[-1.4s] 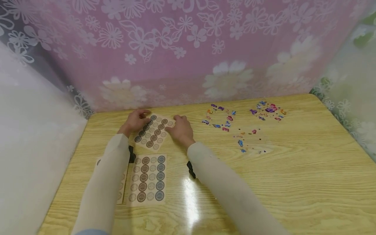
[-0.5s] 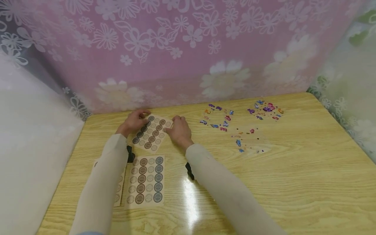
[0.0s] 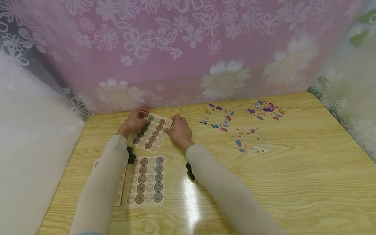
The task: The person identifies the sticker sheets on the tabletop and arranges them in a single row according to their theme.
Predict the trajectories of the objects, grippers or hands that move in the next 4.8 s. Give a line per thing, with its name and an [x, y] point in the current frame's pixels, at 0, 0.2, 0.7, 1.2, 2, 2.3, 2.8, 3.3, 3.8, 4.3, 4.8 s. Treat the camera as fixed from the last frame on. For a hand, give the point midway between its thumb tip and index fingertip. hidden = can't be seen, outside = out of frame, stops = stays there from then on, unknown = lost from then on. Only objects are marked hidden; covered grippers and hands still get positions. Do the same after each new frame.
brown sheet of round stickers: [152, 133] [152, 133] [152, 134] [156, 131] [172, 132] [179, 145] [188, 165] [189, 176] stops
left hand: [153, 116] [153, 117] [152, 116] [153, 111] [162, 115] [168, 128] [176, 148] [178, 158] stops
right hand: [172, 125] [172, 125] [172, 122] [176, 115] [187, 113] [194, 123] [201, 144] [203, 157] stops

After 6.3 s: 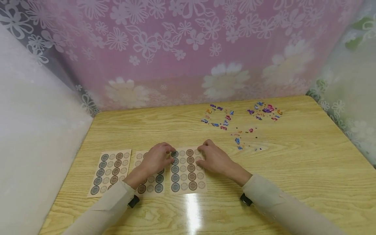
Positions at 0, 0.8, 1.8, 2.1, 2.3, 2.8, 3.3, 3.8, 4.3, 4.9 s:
left hand: [179, 156] [180, 155] [185, 137] [189, 132] [192, 129] [199, 122] [204, 118] [207, 110] [212, 108] [214, 106]
right hand: [201, 155] [201, 156] [214, 137] [222, 131] [227, 128] [235, 122] [238, 119] [238, 113] [236, 113] [235, 114]

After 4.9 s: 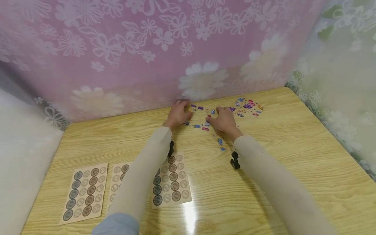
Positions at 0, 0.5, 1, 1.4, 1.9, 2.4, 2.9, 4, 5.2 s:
clear sheet with a ring of colorful stickers: [199, 117] [199, 117] [199, 118] [199, 118] [199, 118] [199, 119] [197, 117] [206, 151] [207, 169]
left hand: [194, 107] [196, 106] [196, 107] [196, 108] [195, 108] [196, 110] [194, 106] [196, 141] [198, 160]
right hand: [216, 113] [215, 113] [214, 114] [213, 114] [212, 114] [213, 115] [213, 110] [219, 137] [220, 156]

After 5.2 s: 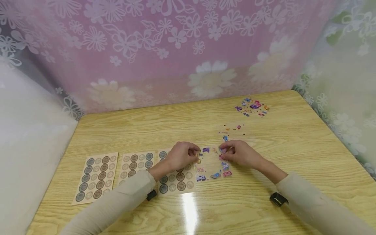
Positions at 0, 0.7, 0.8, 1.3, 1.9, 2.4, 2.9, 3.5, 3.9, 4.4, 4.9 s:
left hand: [203, 154] [204, 156] [204, 156] [203, 156] [203, 155] [205, 144] [213, 131] [221, 126] [223, 128] [225, 130] [225, 130]
right hand: [225, 152] [224, 153] [224, 154] [225, 155] [226, 155] [231, 146] [245, 126] [248, 125] [245, 125] stops

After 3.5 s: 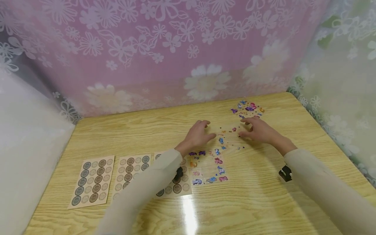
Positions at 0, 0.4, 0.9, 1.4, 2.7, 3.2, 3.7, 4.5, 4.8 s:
clear sheet with a few colorful stickers: [230, 138] [230, 138] [230, 138] [230, 138] [231, 135] [233, 133] [241, 142] [244, 159] [244, 160]
left hand: [217, 128] [219, 130] [220, 132] [221, 132] [222, 130] [225, 125] [229, 134] [232, 149] [232, 150]
right hand: [243, 127] [240, 127] [240, 127] [240, 128] [245, 124] [245, 123] [252, 132] [254, 148] [254, 149]

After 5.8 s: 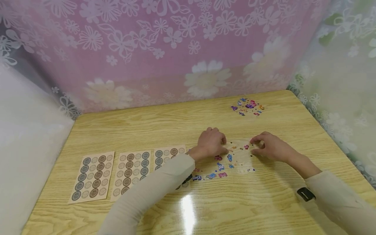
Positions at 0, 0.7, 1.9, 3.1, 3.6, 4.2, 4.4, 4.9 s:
clear sheet with densely packed colorful stickers: [248, 107] [248, 107] [248, 107] [247, 106] [242, 111] [237, 116] stops
left hand: [230, 148] [230, 145] [232, 115] [231, 116] [228, 116] [225, 112] [226, 110] [231, 108]
right hand: [255, 148] [254, 146] [263, 110] [258, 109] [255, 111] [251, 111] stops

